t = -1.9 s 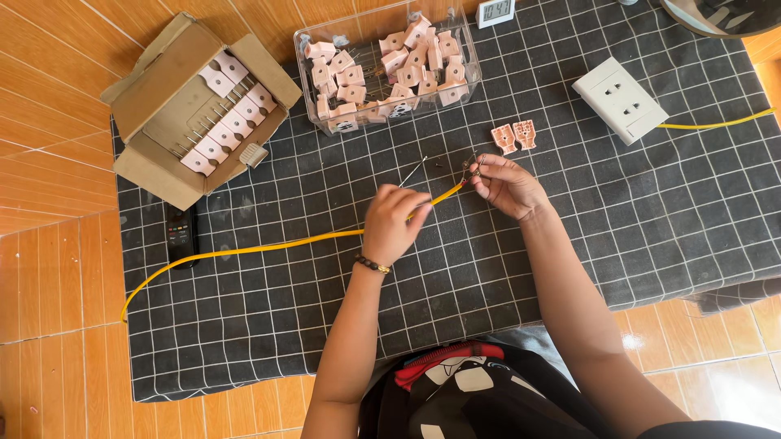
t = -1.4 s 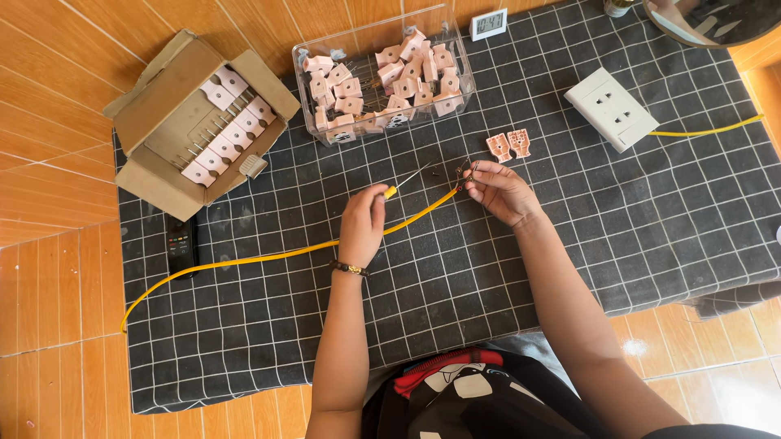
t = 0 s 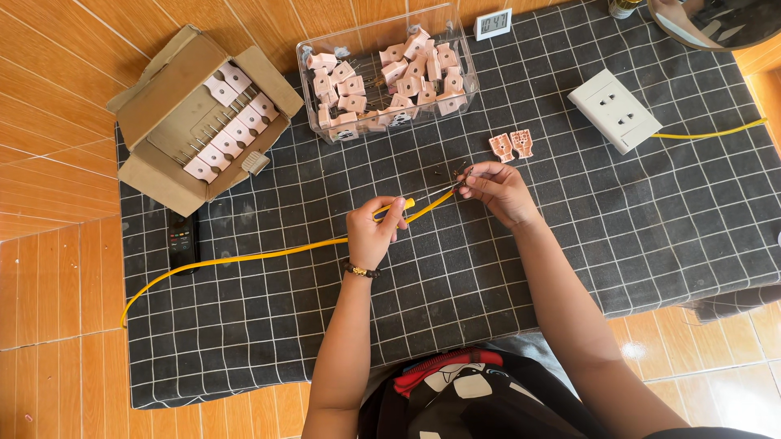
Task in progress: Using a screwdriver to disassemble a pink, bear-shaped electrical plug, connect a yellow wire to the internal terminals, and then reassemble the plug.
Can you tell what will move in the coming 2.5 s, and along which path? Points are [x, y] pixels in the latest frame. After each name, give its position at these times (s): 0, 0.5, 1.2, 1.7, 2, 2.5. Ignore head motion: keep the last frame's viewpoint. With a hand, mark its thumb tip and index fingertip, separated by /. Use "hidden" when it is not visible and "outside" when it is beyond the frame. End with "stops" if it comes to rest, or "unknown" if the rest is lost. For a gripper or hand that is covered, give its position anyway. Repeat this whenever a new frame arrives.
left hand: [401, 202]/[403, 204] [402, 202]/[404, 205] [404, 204]/[413, 200] [406, 204]/[405, 186] [406, 204]/[403, 185] [411, 205]/[416, 193]

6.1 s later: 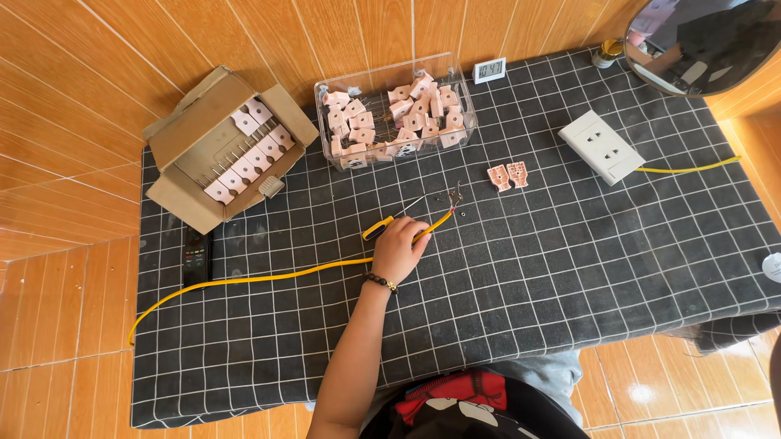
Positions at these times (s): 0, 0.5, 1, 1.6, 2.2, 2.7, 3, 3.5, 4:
pink plug shell half: [517, 174] [517, 174] [517, 174] [512, 171] [475, 174] [446, 189] [441, 191] [446, 194] [451, 197]
left hand: [427, 236]/[427, 228] [428, 235]/[428, 228] [428, 231]/[427, 226] [425, 226]/[424, 216] [420, 228]/[429, 209] [413, 228]/[422, 210] [411, 227]/[421, 210] [415, 231]/[426, 217] [417, 232]/[429, 218]

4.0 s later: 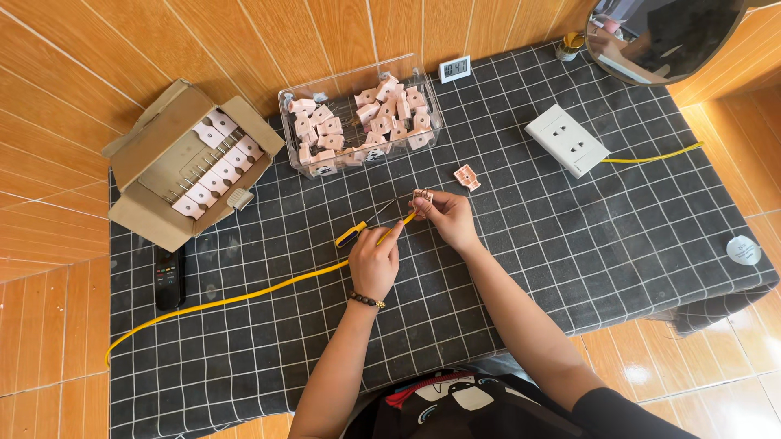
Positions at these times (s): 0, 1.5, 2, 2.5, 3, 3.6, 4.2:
right hand: [413, 195]/[410, 186] [417, 176]/[413, 173] [409, 180]/[409, 177] [416, 181]/[410, 187] [419, 186]/[414, 187] [430, 188]/[419, 183] [418, 197]/[413, 193]

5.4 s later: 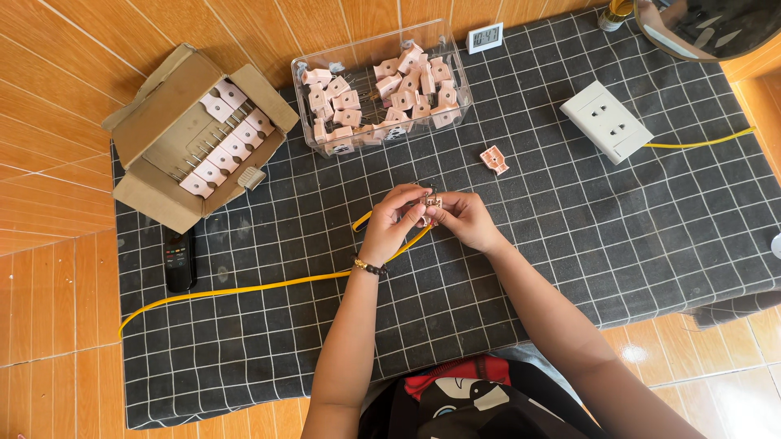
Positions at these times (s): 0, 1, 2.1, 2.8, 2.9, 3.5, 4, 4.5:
pink plug shell half: [428, 209] [430, 209] [446, 194] [443, 191] [443, 190] [441, 184] [434, 191] [435, 195]
pink plug shell half: [494, 160] [494, 160] [494, 160] [494, 160] [494, 160] hidden hidden [477, 206]
left hand: [426, 208]/[432, 192] [425, 199]/[426, 196] [442, 211]/[448, 209] [438, 210]/[442, 200] [440, 211]/[442, 201] [511, 174]/[508, 158] [504, 161]/[503, 161] [475, 215]/[474, 204]
right hand: [424, 207]/[417, 203] [418, 213]/[418, 214] [439, 184]/[426, 184] [439, 183]/[424, 184] [439, 183]/[425, 185] [450, 177]/[440, 182] [433, 174]/[425, 177] [426, 193]/[428, 189]

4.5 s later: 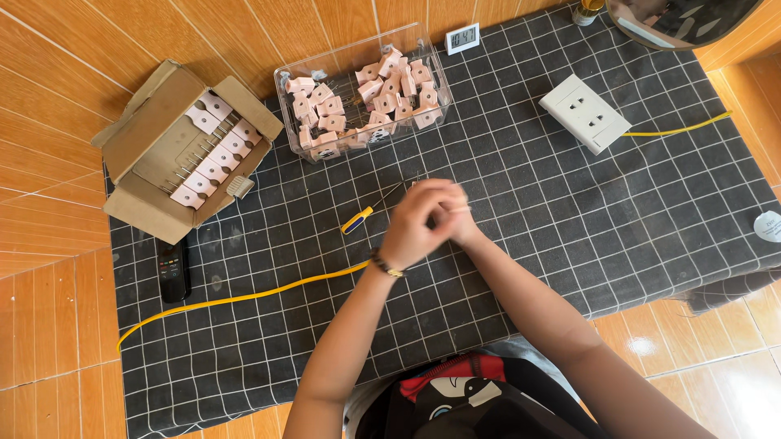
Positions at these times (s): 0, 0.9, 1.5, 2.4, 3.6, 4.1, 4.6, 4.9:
long yellow wire with plug prongs: [277, 290] [271, 291] [273, 291] [275, 291] [272, 312] stops
pink plug shell half: [422, 195] [424, 203] [420, 201] [412, 209] [404, 230] [404, 232] [402, 231] hidden
pink plug shell half: [459, 204] [415, 201] [413, 198] [412, 203] [403, 225] stops
small dark screw: hidden hidden hidden hidden [417, 196] [403, 219] stops
left hand: [459, 212]/[457, 202] [417, 217]/[421, 205] [410, 215]/[416, 200] [398, 207]/[392, 194] [402, 205]/[406, 227] [399, 200]/[402, 227] stops
right hand: [413, 194]/[416, 190] [412, 197]/[406, 201] [413, 203]/[401, 193] [404, 215]/[396, 194] [416, 194]/[418, 192] [403, 217]/[402, 214] stops

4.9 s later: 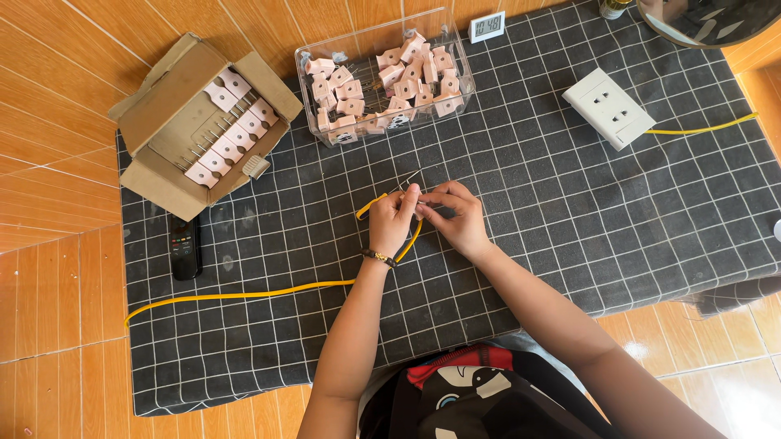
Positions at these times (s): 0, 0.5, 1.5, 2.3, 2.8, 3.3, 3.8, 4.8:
right hand: [418, 205]/[419, 199] [418, 203]/[420, 200] [420, 203]/[424, 201] [413, 209]/[419, 190] [416, 207]/[411, 199] [418, 211]/[416, 212] [427, 202]/[418, 200] [446, 194]/[448, 191]

